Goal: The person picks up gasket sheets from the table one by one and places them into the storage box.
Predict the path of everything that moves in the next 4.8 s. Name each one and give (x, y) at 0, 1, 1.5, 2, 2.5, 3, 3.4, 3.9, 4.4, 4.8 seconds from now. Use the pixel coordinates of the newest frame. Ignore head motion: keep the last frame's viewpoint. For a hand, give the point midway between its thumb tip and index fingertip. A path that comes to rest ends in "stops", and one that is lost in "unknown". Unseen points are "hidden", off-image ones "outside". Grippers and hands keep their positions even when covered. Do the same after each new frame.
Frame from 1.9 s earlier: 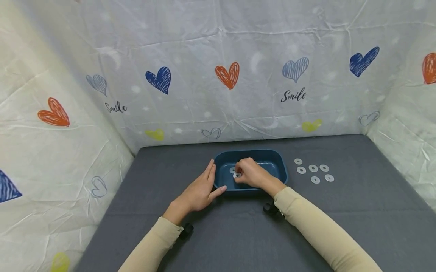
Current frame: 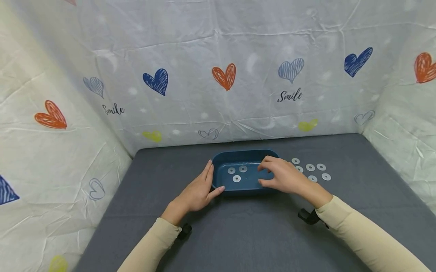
right hand: (244, 176) (282, 177) (292, 176) (295, 177) (294, 177) (295, 178) (295, 178) (294, 178) (297, 175) (294, 173)

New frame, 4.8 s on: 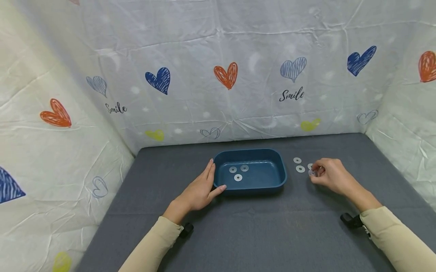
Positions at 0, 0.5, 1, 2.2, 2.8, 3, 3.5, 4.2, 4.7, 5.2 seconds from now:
small silver ring gasket: (313, 173) (308, 172) (301, 169) (280, 168) (266, 168) (263, 168) (252, 169) (246, 173) stops
right hand: (296, 172) (291, 172) (283, 169) (264, 167) (251, 167) (247, 167) (236, 169) (232, 174) (230, 175) (235, 172)

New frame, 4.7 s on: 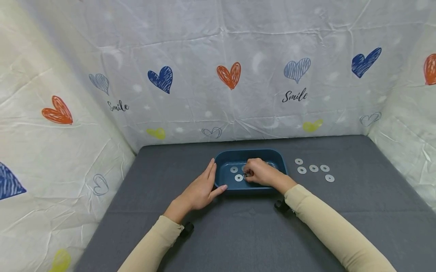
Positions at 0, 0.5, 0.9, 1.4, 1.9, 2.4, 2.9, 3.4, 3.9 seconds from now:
right hand: (231, 175) (236, 173) (248, 174) (256, 174) (272, 174) (289, 175) (304, 178) (312, 177) (312, 176)

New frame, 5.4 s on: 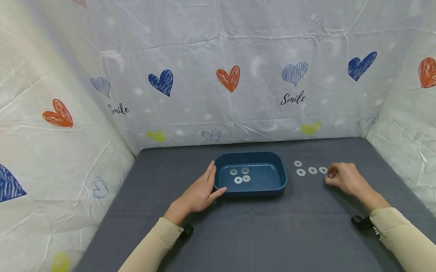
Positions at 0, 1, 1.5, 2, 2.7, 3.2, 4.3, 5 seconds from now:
small silver ring gasket: (328, 176) (317, 173) (310, 171) (301, 169) (285, 168) (275, 167) (256, 166) (254, 168)
right hand: (310, 174) (298, 172) (292, 170) (284, 168) (269, 168) (258, 167) (241, 165) (242, 170)

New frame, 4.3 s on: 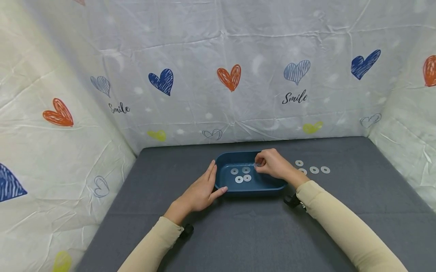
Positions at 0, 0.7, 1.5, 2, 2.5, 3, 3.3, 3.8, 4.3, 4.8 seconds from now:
right hand: (242, 165) (243, 169) (241, 167) (254, 168) (276, 166) (292, 167) (297, 169) (303, 169) stops

